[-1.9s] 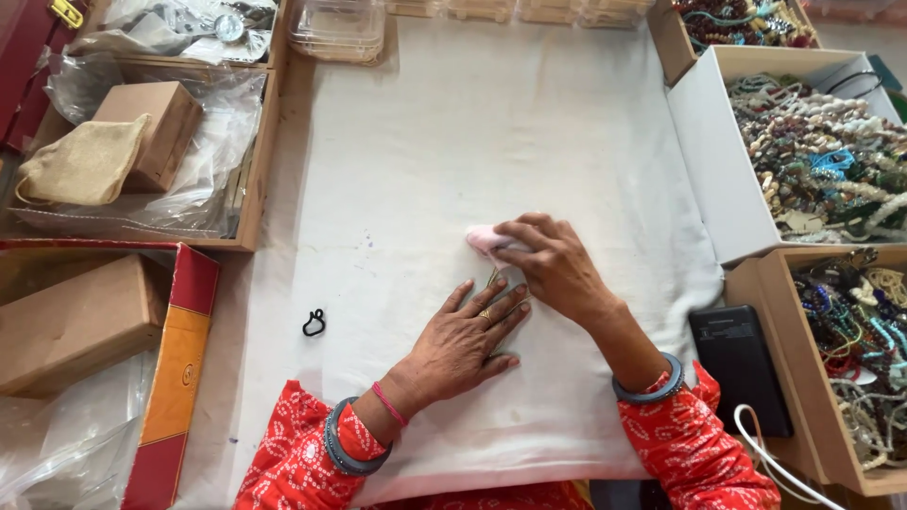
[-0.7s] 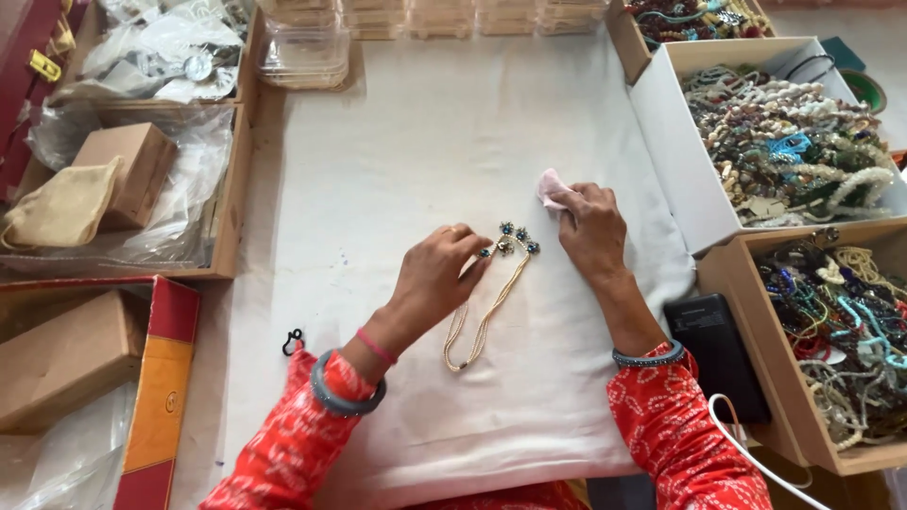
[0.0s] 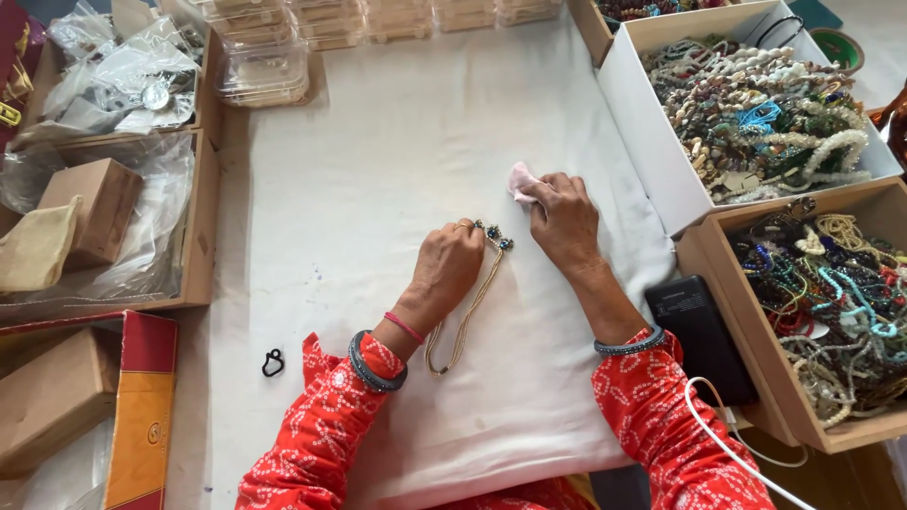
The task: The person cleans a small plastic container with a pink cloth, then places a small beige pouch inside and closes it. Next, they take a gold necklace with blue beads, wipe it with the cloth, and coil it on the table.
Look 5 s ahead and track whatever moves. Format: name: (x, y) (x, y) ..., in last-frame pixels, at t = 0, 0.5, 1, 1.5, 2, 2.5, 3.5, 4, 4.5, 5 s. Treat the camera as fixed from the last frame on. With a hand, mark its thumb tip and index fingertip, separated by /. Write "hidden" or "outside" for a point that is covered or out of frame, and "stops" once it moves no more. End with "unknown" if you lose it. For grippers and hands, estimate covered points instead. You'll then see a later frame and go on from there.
pink cloth: (523, 181) (522, 183) (520, 182) (492, 197) (515, 185) (497, 193) (499, 183) (475, 214) (464, 229) (498, 200)
gold necklace with blue beads: (485, 271) (472, 266) (412, 246) (387, 252) stops
left hand: (470, 245)/(469, 246) (450, 260)/(452, 239) (509, 329)/(503, 278) stops
right hand: (538, 200)/(523, 187) (537, 201)/(522, 189) (536, 203)/(521, 190) (504, 217)/(493, 206) (524, 205)/(516, 194) (512, 211)/(500, 197) (520, 198)/(500, 188) (500, 225)/(477, 217) (490, 235)/(469, 227) (514, 215)/(498, 202)

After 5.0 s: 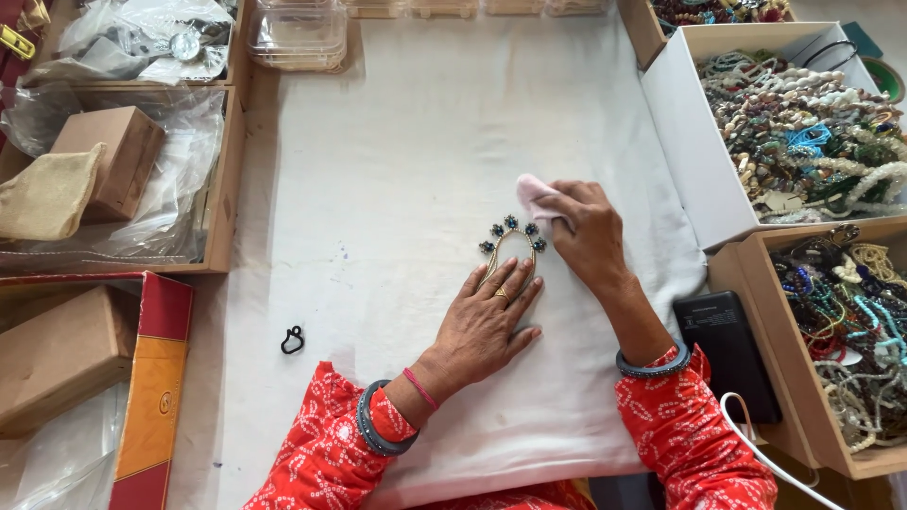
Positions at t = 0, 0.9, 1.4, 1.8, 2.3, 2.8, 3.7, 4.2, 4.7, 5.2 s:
pink cloth: (537, 197) (527, 200) (537, 192) (545, 204) (556, 190) (535, 206) (509, 229) (532, 228) (559, 230) (595, 231)
right hand: (552, 214)/(538, 199) (538, 220)/(525, 205) (548, 213)/(535, 197) (552, 222)/(543, 206) (563, 210)/(555, 195) (543, 226)/(534, 207) (525, 242)/(515, 230) (546, 237)/(534, 217) (573, 245)/(562, 231) (601, 247)/(593, 237)

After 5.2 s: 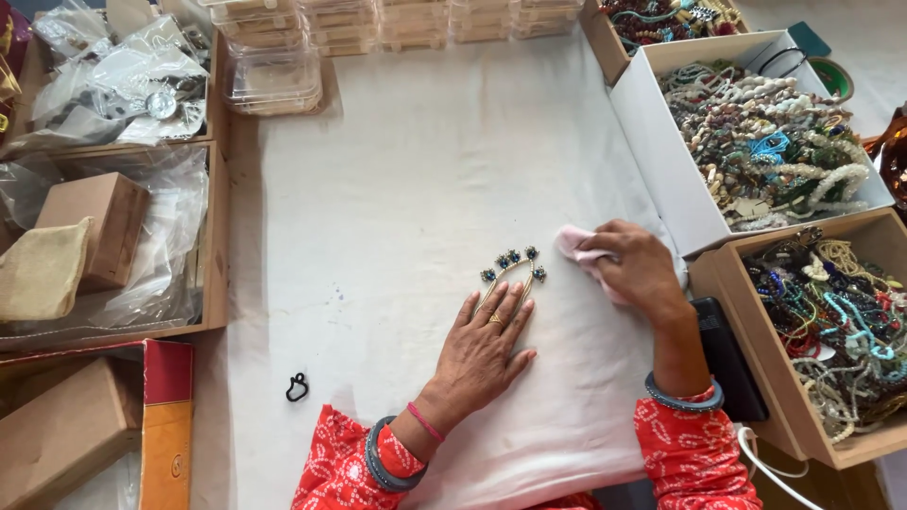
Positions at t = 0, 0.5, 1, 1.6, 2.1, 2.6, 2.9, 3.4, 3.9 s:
pink cloth: (581, 251) (620, 220) (639, 228) stops
gold necklace with blue beads: (510, 276) (518, 283) (509, 296) (492, 302) stops
left hand: (533, 351)/(529, 298) (521, 330)/(521, 289) (491, 304)/(484, 288) (445, 282)/(439, 279) (451, 285)/(441, 270) stops
right hand: (587, 264)/(579, 254) (612, 234)/(614, 212) (555, 248)/(551, 241) (548, 266)/(542, 255) (552, 267)/(541, 255) (525, 273)/(513, 259) (538, 264)/(527, 258) (530, 270)/(518, 263) (524, 266)/(515, 254)

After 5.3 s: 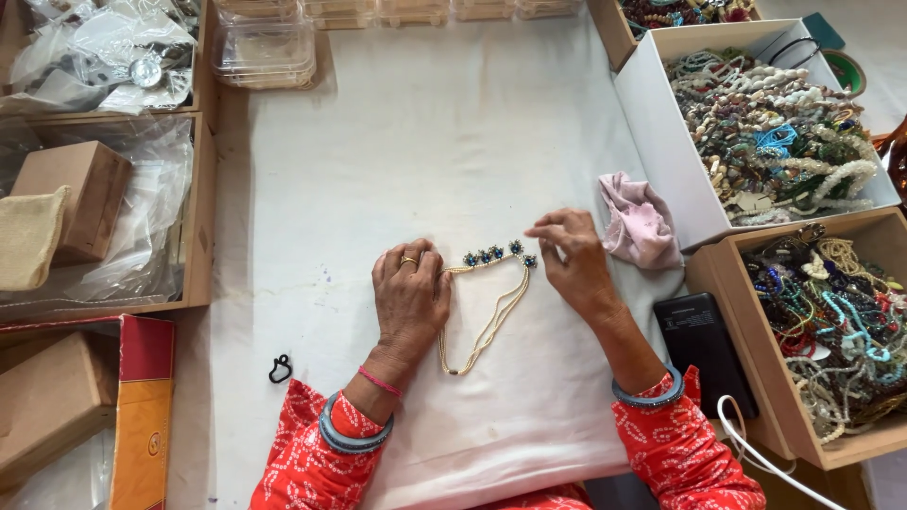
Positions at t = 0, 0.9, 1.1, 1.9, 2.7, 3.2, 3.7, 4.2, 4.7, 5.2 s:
gold necklace with blue beads: (486, 295) (480, 297) (478, 296) (492, 282) (496, 274) (495, 267) (474, 270) (487, 277) (486, 278) (474, 277)
left hand: (448, 276)/(438, 263) (446, 276)/(438, 261) (445, 274)/(437, 261) (448, 274)/(439, 260) (476, 282)/(483, 272) (472, 283)/(475, 288) (426, 252)/(448, 229) (484, 293)/(494, 296) (489, 305)/(488, 301) (457, 275)/(484, 282)
right hand: (540, 240)/(528, 231) (516, 266)/(498, 261) (503, 278)/(496, 274) (453, 371)/(454, 361) (490, 285)/(487, 278) (515, 260)/(512, 250) (494, 289)/(498, 280) (497, 284)/(503, 278) (501, 274)/(508, 268) (497, 274)/(500, 265)

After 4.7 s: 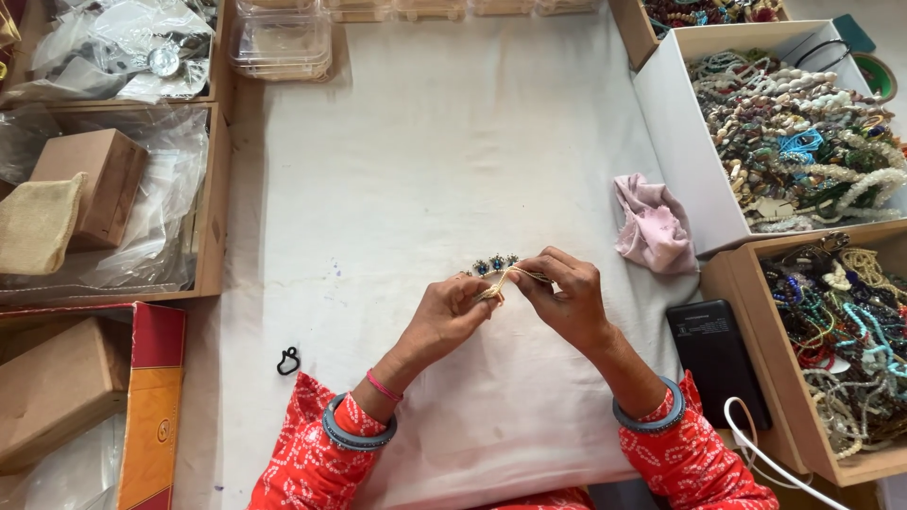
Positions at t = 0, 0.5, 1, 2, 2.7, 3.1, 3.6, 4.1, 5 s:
left hand: (496, 304)/(496, 300) (465, 272)/(492, 280) (495, 294)/(493, 257) (480, 280)/(492, 262) (462, 269)/(484, 238) (505, 304)/(500, 270) (494, 295)/(494, 283) (495, 297)/(498, 286) (492, 285)/(493, 297)
right hand: (510, 273)/(517, 267) (506, 273)/(509, 263) (503, 289)/(499, 281) (515, 276)/(508, 263) (501, 287)/(497, 260) (514, 287)/(496, 258) (504, 282)/(503, 259) stops

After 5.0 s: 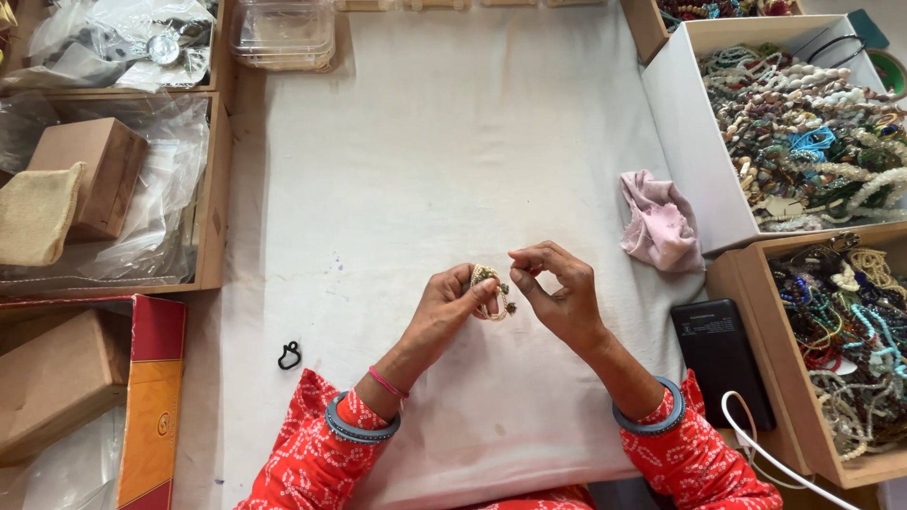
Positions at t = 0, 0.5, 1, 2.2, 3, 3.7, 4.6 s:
left hand: (495, 281)/(496, 294) (495, 289)/(500, 291) (491, 301)/(503, 297) (485, 286)/(490, 278) (496, 293)/(497, 286) (495, 282)/(503, 293) (466, 264)/(479, 263)
right hand: (513, 271)/(510, 255) (497, 298)/(486, 261) (506, 304)/(481, 262) (500, 296)/(500, 292) (509, 282)/(502, 267) (513, 273)/(506, 272) (502, 272)/(498, 260)

